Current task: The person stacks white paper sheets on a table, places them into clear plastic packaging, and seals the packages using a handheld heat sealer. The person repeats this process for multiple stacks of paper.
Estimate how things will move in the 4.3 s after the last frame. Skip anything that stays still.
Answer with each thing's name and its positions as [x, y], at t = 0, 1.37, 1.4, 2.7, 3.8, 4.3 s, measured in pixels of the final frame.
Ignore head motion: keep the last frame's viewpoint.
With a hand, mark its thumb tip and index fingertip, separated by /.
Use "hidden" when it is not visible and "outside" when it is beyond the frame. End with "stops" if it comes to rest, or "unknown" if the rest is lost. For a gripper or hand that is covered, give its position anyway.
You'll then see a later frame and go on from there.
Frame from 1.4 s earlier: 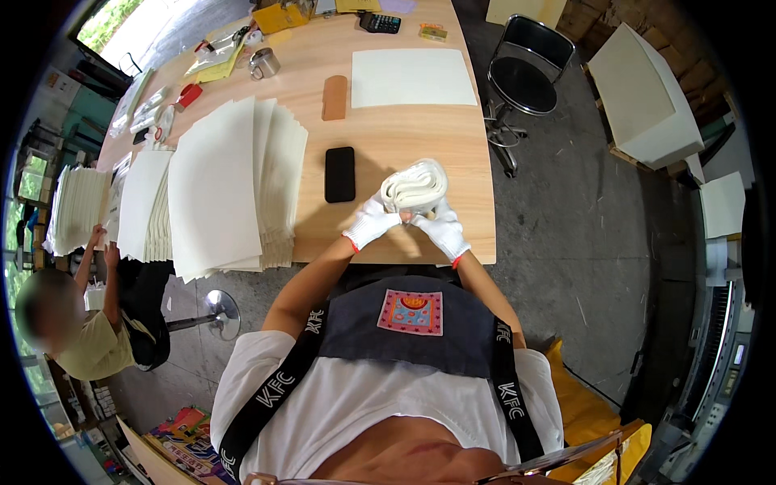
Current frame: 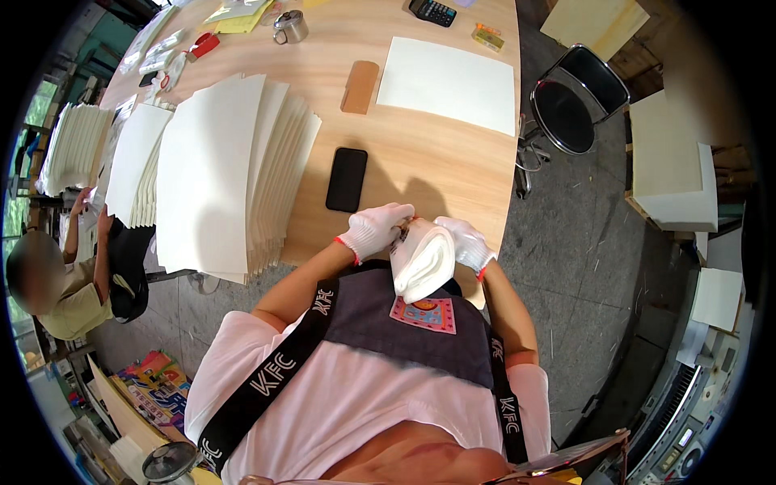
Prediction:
bundle of printed plastic bags: [421, 255] [405, 240] [403, 239] [416, 253] [400, 271] [391, 163]
left hand: [401, 226]/[408, 217] [387, 263]/[398, 240] [386, 263]/[397, 240] [367, 209]/[372, 196] [396, 274]/[405, 241] [383, 165]/[397, 141]
right hand: [426, 237]/[431, 236] [448, 302]/[449, 287] [448, 302]/[449, 288] [412, 258]/[406, 241] [412, 277]/[410, 247] [443, 250]/[444, 227]

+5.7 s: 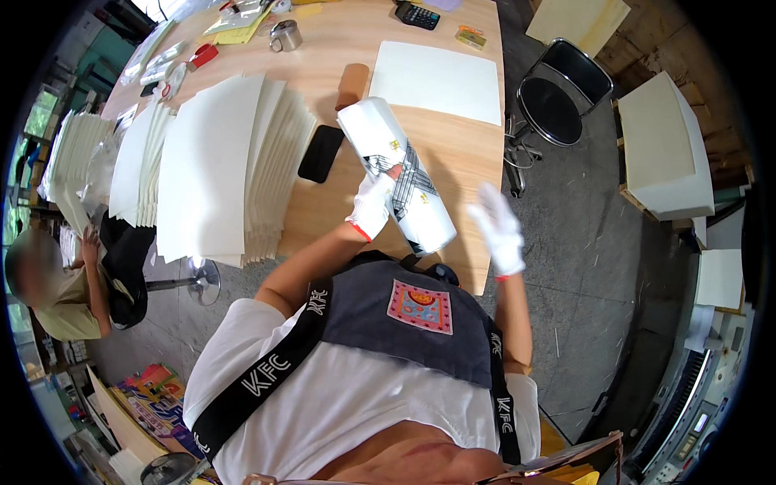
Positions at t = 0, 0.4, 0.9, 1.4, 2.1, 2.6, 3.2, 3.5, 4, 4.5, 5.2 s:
bundle of printed plastic bags: [396, 176] [403, 181] [401, 185] [402, 192] [407, 183] [412, 194] [533, 180] [673, 211] [586, 322] [561, 174] [465, 250]
left hand: [397, 167]/[399, 158] [398, 185]/[392, 180] [392, 185]/[380, 181] [370, 189]/[369, 185] [374, 186]/[387, 189] [383, 190]/[395, 188] [381, 193]/[396, 189] [385, 191]/[399, 188] [387, 209]/[394, 207] [408, 233]/[424, 240] [378, 186]/[408, 206]
right hand: [471, 210]/[485, 186] [399, 211]/[421, 179] [403, 204]/[423, 183] [419, 208]/[436, 188] [377, 196]/[403, 188] [411, 191]/[409, 193] [608, 142]/[602, 150] unknown

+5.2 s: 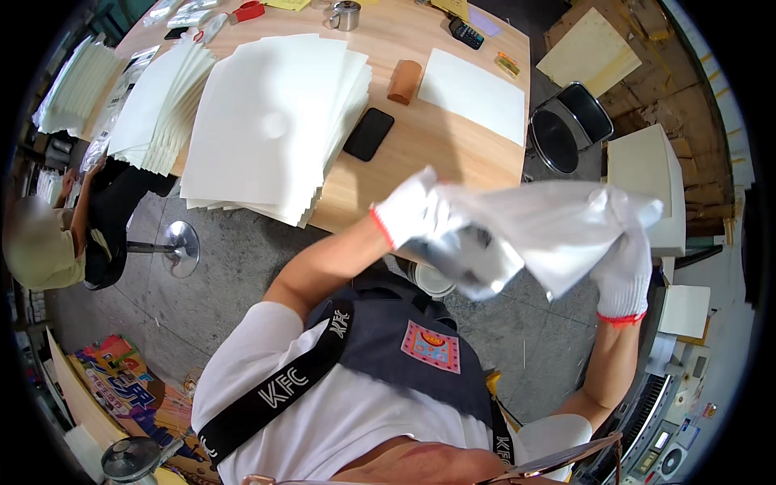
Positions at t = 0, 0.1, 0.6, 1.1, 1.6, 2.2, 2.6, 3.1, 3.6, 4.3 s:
bundle of printed plastic bags: [533, 228] [549, 204] [452, 193] [447, 193] [450, 189] [446, 173] [454, 173] [453, 177] [439, 190] [432, 185]
left hand: [456, 170]/[481, 191] [458, 120]/[485, 137] [393, 228]/[396, 222] [372, 237]/[372, 218] [419, 229]/[426, 220] [420, 240]/[424, 217] [419, 240]/[419, 211] [418, 234]/[416, 202] [380, 226]/[374, 201] [374, 266]/[377, 243]
right hand: [620, 198]/[605, 189] [633, 194]/[619, 180] [429, 251]/[428, 242] [422, 272]/[403, 273] [432, 167]/[443, 147] [430, 122]/[443, 105] [434, 160]/[441, 123] [428, 236]/[430, 213] [462, 245]/[482, 234] [454, 250]/[473, 237]

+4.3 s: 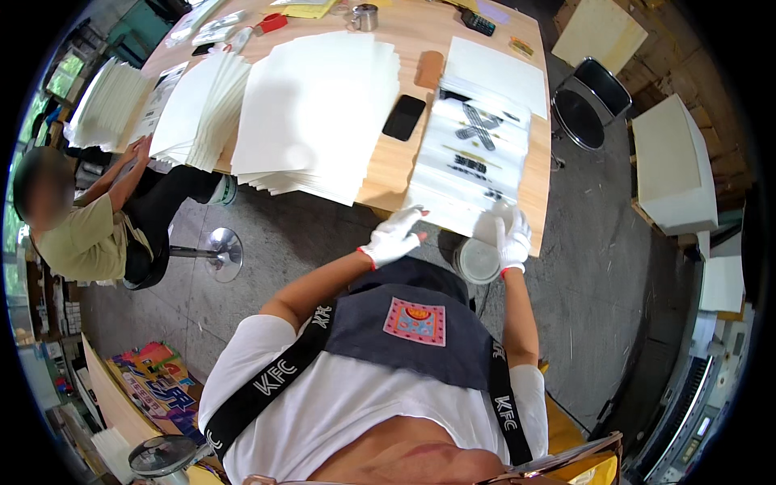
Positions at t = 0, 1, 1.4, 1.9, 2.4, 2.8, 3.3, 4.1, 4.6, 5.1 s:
wire-frame eyeglasses: hidden hidden hidden hidden hidden hidden hidden hidden [352, 472] [403, 193]
sheaf of white paper: [303, 112] [303, 112] [303, 112] [303, 112] [303, 112] [303, 112] [304, 110] [326, 124] stops
left hand: [422, 235]/[424, 212] [373, 203]/[373, 179] [461, 212]/[457, 205] [465, 177]/[464, 177] [497, 144]/[502, 141] [485, 173]/[495, 144] [340, 205]/[338, 187] [270, 236]/[273, 235] [166, 449]/[179, 456] [326, 186]/[344, 175]
right hand: [497, 221]/[515, 207] [462, 216]/[469, 205] [476, 250]/[475, 244] [475, 186]/[466, 194] [476, 167]/[478, 168] [474, 197]/[471, 199] [357, 156]/[369, 178] [410, 203]/[414, 217] [508, 435]/[504, 407] [463, 170]/[470, 177]

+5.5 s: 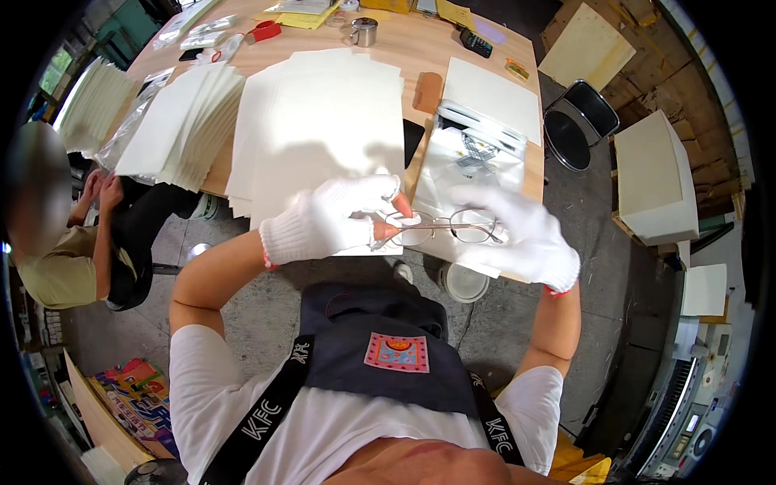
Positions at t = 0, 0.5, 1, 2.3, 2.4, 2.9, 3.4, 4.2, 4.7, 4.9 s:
wire-frame eyeglasses: [446, 227] [488, 92] [461, 85] [471, 90] stops
sheaf of white paper: [332, 152] [332, 152] [332, 152] [330, 213] [379, 228] [534, 289] [482, 276] [454, 252] [443, 256] [441, 259]
clear printed plastic bag: [469, 173] [469, 173] [469, 173] [469, 173] [469, 173] [472, 193] [470, 195] [450, 226] [439, 237] [430, 260]
left hand: [390, 238]/[403, 217] [307, 177]/[290, 150] [233, 247]/[209, 238] [280, 252]/[274, 210] [354, 305]/[339, 228] [471, 193]/[473, 154] [469, 272]/[481, 270] [443, 294]/[449, 295] [379, 260]/[374, 263] [362, 308]/[361, 305]
right hand: [472, 236]/[465, 198] [483, 104]/[486, 105] [469, 97]/[479, 91] [371, 238]/[369, 198] [370, 263]/[387, 214] [512, 310]/[516, 303] [488, 284]/[484, 287] [459, 293]/[487, 278] [463, 312]/[473, 315] [448, 349]/[457, 351]

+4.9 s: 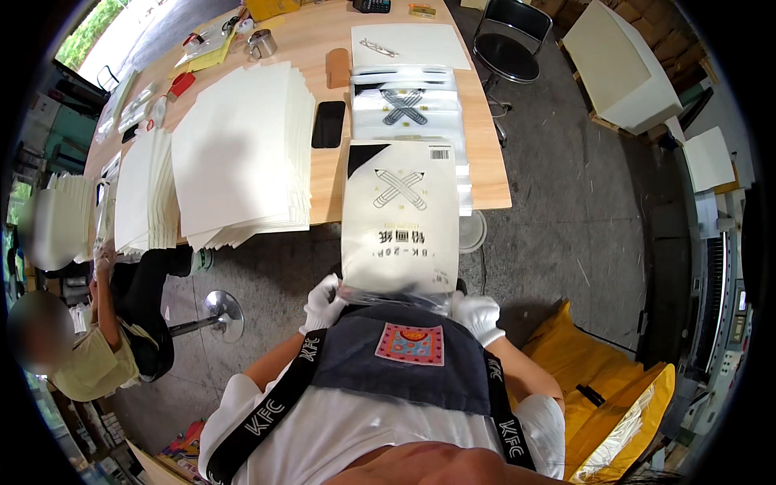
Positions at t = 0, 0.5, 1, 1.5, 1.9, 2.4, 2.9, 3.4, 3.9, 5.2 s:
wire-frame eyeglasses: [378, 48] [378, 48] [378, 48] [378, 48] [378, 48] [378, 48] [382, 62] [341, 41] [351, 50] [371, 46]
brown glasses case: [337, 68] [337, 68] [337, 68] [337, 68] [337, 68] [337, 68] [337, 68] [337, 68] [337, 68] [370, 55]
sheaf of white paper: [400, 216] [402, 207] [402, 178] [386, 180] [423, 164] [490, 91] [484, 66] [418, 29] [399, 12] [399, 12]
clear printed plastic bag: [400, 222] [401, 216] [401, 191] [386, 191] [424, 189] [487, 113] [485, 83] [421, 38] [400, 14] [400, 14]
left hand: [345, 292]/[343, 290] [344, 273]/[336, 276] [322, 280]/[320, 275] [403, 278]/[398, 275] [367, 264]/[366, 273] [392, 104]/[383, 95] [381, 60]/[381, 54] [344, 53]/[338, 45] [356, 66]/[354, 55] [364, 54]/[361, 57]
right hand: [447, 304]/[458, 303] [463, 258]/[461, 257] [436, 225]/[432, 214] [423, 223]/[420, 214] [467, 219]/[458, 209] [534, 142]/[524, 135] [527, 108]/[518, 105] [461, 41]/[450, 47] [403, 40]/[410, 28] [375, 53]/[380, 47]

